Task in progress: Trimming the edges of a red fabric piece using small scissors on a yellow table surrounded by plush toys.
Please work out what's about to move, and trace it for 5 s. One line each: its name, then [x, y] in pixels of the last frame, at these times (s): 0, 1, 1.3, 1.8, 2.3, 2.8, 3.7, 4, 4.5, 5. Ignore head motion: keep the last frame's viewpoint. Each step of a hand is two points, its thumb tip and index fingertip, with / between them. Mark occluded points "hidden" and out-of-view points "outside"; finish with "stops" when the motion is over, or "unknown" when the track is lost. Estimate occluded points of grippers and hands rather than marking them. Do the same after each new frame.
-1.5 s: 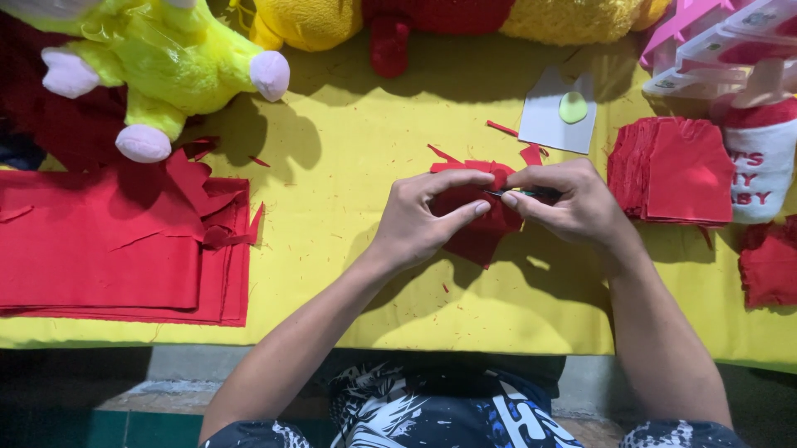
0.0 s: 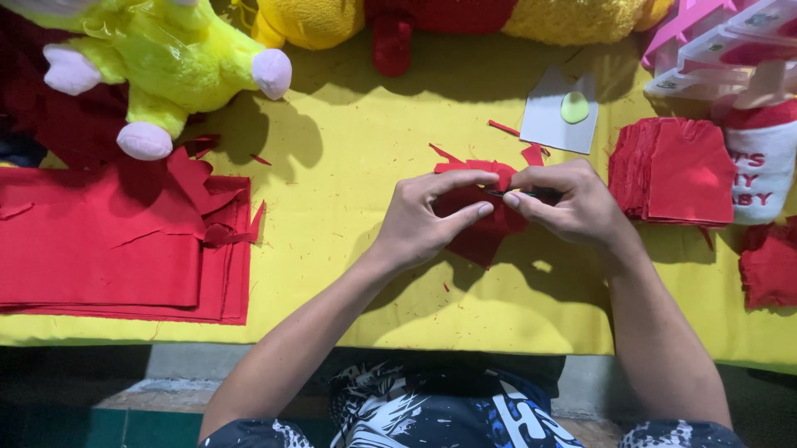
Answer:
left hand: [494, 208]/[495, 176] [492, 208]/[497, 175] [494, 209]/[495, 176] [495, 210]/[499, 176] [493, 212]/[497, 176] [493, 212]/[497, 176] [488, 204]/[497, 158] [480, 194]/[485, 155] [482, 195]/[487, 172] [484, 197]/[487, 171]
right hand: [510, 197]/[497, 193] [511, 197]/[502, 195] [509, 196]/[498, 195] [509, 197]/[508, 200] [505, 199]/[508, 205] [506, 198]/[509, 206] [509, 194]/[508, 199] [511, 192]/[498, 188] stops

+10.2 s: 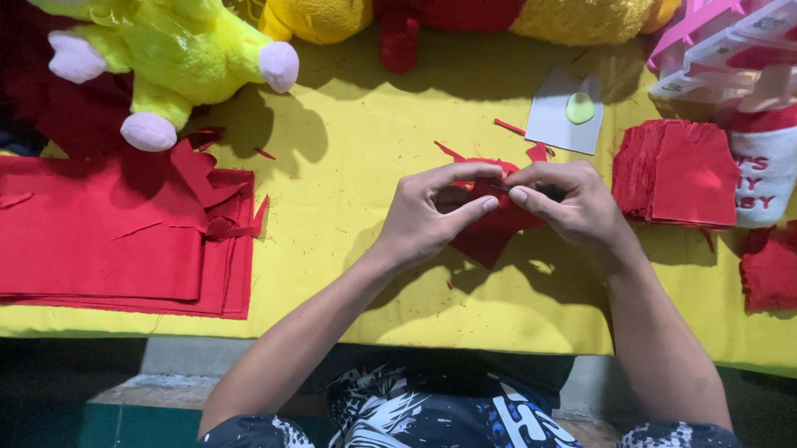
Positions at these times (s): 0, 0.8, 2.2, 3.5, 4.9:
small black thread snips: [513, 188] [513, 188] [513, 190] [513, 193] [535, 155]
right hand: [513, 191]/[502, 189] [513, 194]/[501, 191] [512, 194]/[498, 191] [519, 195]/[503, 187] [530, 171]/[510, 149]

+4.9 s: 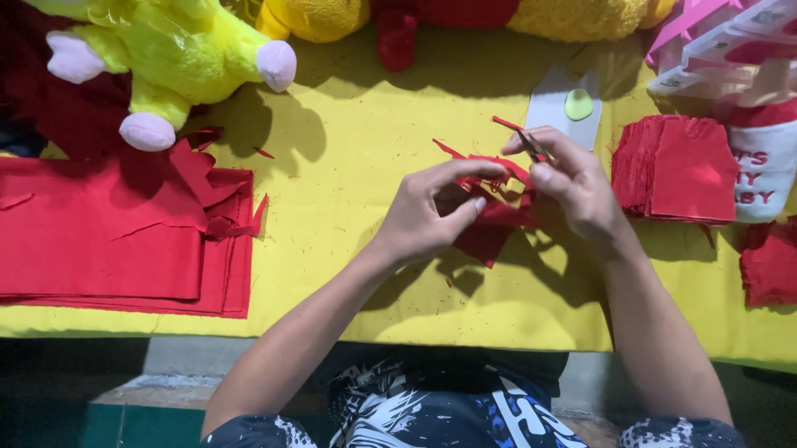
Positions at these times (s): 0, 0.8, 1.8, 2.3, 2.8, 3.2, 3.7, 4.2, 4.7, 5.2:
small black thread snips: [534, 149] [603, 150] [575, 146] [557, 159] [543, 154] [549, 153] [552, 151] [541, 157] [555, 143] [520, 151]
small red fabric piece: [488, 221] [476, 209] [479, 191] [480, 178] [477, 181] [479, 173] [482, 169] [481, 172] [471, 159] [453, 141]
left hand: [482, 200]/[503, 163] [457, 176]/[472, 141] [465, 167]/[468, 151] [438, 142]/[462, 137] [484, 177]/[482, 159] [446, 139]/[477, 136] [460, 164]/[441, 105] [500, 197]/[503, 169] [484, 181]/[483, 145] [469, 168]/[457, 128]
right hand: [528, 165]/[509, 144] [563, 150]/[550, 139] [548, 161]/[531, 148] [508, 170]/[509, 164] [514, 165]/[519, 166] [523, 160]/[527, 166] [529, 159]/[532, 165] [517, 165]/[520, 171] [535, 151]/[523, 148] [535, 152]/[506, 167]

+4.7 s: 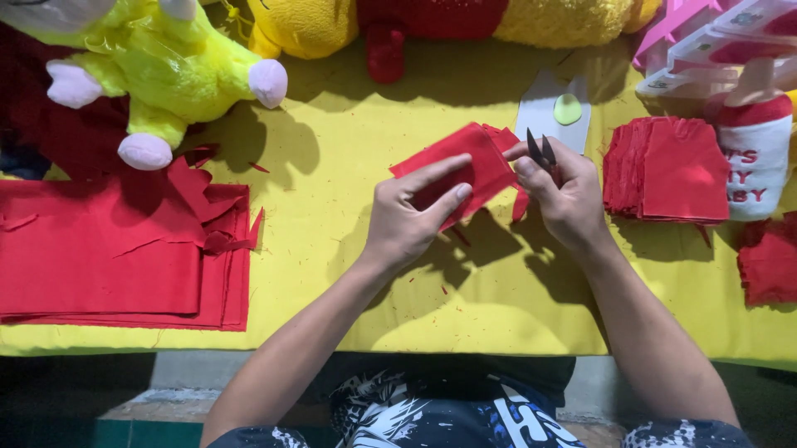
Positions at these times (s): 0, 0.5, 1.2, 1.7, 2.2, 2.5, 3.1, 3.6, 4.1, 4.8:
small black thread snips: [540, 152] [507, 160] [505, 164] [505, 165] [505, 167] [526, 161] [525, 192] [534, 186] [556, 159] [531, 181]
small red fabric piece: [457, 171] [438, 154] [441, 157] [441, 157] [439, 156] [440, 156] [468, 189] [461, 203] [460, 174] [466, 197]
left hand: [471, 192]/[468, 157] [455, 180]/[441, 142] [455, 177]/[446, 142] [453, 176]/[446, 141] [452, 175]/[443, 140] [456, 177]/[440, 131] [472, 193]/[451, 118] [468, 195]/[449, 177] [458, 189]/[421, 106] [465, 197]/[470, 187]
right hand: [521, 160]/[510, 157] [522, 161]/[495, 176] [518, 169]/[496, 175] [516, 171]/[494, 180] [516, 171]/[494, 181] [539, 168]/[508, 170] [494, 213]/[491, 202] [490, 209]/[491, 210] [510, 173]/[508, 167] [488, 201]/[487, 193]

